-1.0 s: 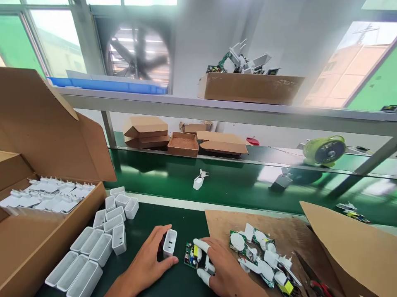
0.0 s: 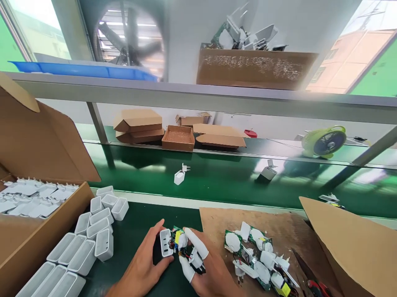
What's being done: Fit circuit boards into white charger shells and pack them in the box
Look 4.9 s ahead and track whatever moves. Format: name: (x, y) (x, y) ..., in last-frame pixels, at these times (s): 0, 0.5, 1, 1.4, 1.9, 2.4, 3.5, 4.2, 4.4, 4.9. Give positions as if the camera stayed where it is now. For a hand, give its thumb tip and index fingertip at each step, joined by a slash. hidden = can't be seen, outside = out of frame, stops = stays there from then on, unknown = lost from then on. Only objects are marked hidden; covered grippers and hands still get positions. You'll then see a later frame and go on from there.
white charger shell: (166, 243) (163, 245) (163, 247) (163, 248) (164, 249) (168, 255) (171, 254) (172, 252) (172, 253) (169, 249)
circuit board with plug cap: (180, 240) (175, 247) (175, 248) (176, 248) (175, 248) (170, 254) (171, 254) (171, 248) (172, 248) (171, 244)
left hand: (165, 252)/(163, 221) (159, 252)/(163, 223) (161, 253)/(163, 223) (160, 255)/(162, 224) (161, 257)/(163, 225) (166, 267)/(173, 245) (158, 259)/(166, 256) (168, 237)/(156, 248) (169, 239)/(159, 245) (151, 230)/(158, 236)
right hand: (189, 256)/(187, 230) (186, 261)/(178, 232) (187, 262)/(177, 228) (187, 261)/(178, 225) (185, 263)/(175, 230) (184, 261)/(173, 247) (176, 268)/(172, 244) (188, 276)/(175, 269) (189, 273)/(182, 276) (179, 256)/(167, 247)

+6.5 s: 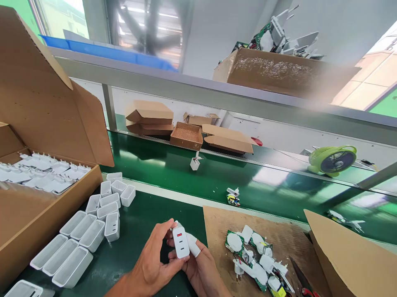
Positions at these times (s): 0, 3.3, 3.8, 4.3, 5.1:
white charger shell: (181, 243) (199, 214) stops
white charger shell: (128, 196) (145, 201) (160, 221) (178, 244) (174, 242)
circuit board with plug cap: (233, 198) (233, 198) (216, 215) (198, 234) (190, 245)
left hand: (178, 252)/(172, 221) (145, 205)/(138, 210) unknown
right hand: (187, 237)/(175, 234) (220, 286)/(202, 258) unknown

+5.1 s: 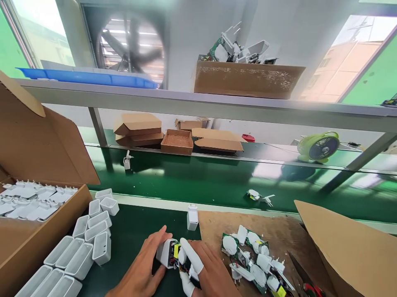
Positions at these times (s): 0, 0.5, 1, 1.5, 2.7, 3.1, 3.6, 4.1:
left hand: (160, 261)/(164, 228) (161, 262)/(164, 229) (161, 263)/(163, 229) (162, 261)/(163, 229) (163, 269)/(166, 235) (164, 269)/(165, 237) (162, 269)/(163, 237) (163, 268)/(165, 234)
right hand: (194, 273)/(178, 242) (195, 278)/(177, 249) (193, 278)/(177, 256) (192, 275)/(175, 247) (187, 274)/(180, 243) (189, 279)/(177, 248) (192, 279)/(181, 251) (191, 277)/(182, 246)

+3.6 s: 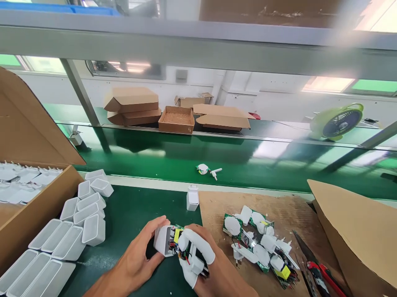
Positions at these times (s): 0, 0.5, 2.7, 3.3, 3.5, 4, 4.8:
white charger shell: (163, 240) (165, 239) (174, 246) (173, 246) (172, 241) (169, 239) (170, 246)
circuit board with plug cap: (178, 240) (176, 241) (173, 242) (173, 243) (172, 238) (168, 237) (167, 243)
right hand: (193, 262)/(181, 236) (192, 260)/(182, 231) (174, 246)/(166, 235) (179, 258)/(166, 246) (181, 255)/(165, 244) (176, 252)/(165, 237) (175, 256)/(167, 242)

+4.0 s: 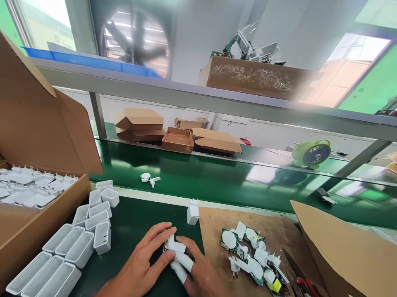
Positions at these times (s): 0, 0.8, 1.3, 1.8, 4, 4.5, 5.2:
white charger shell: (171, 250) (173, 255) (174, 254) (179, 252) (185, 213) stops
circuit board with plug cap: (147, 177) (147, 177) (147, 177) (147, 177) (147, 177) (170, 228) outside
left hand: (167, 247)/(173, 230) (166, 243)/(170, 240) (167, 244)/(171, 239) (175, 266)/(169, 229) (158, 171)/(156, 165) unknown
right hand: (177, 262)/(168, 246) (178, 264)/(172, 249) (180, 263)/(174, 245) (185, 243)/(176, 240) unknown

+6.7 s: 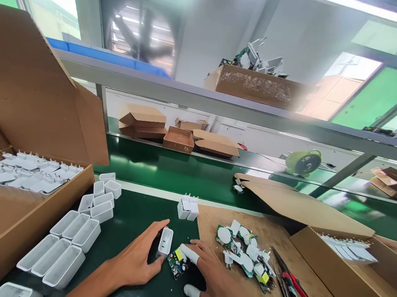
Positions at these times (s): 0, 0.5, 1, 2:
circuit board with plug cap: (179, 262) (187, 235) (179, 237) (179, 239)
left hand: (158, 256)/(169, 222) (162, 252)/(164, 215) (162, 246)/(166, 216) (162, 246)/(167, 220)
right hand: (197, 289)/(180, 249) (197, 250)/(184, 225) (190, 253)/(182, 226) (188, 257)/(181, 224)

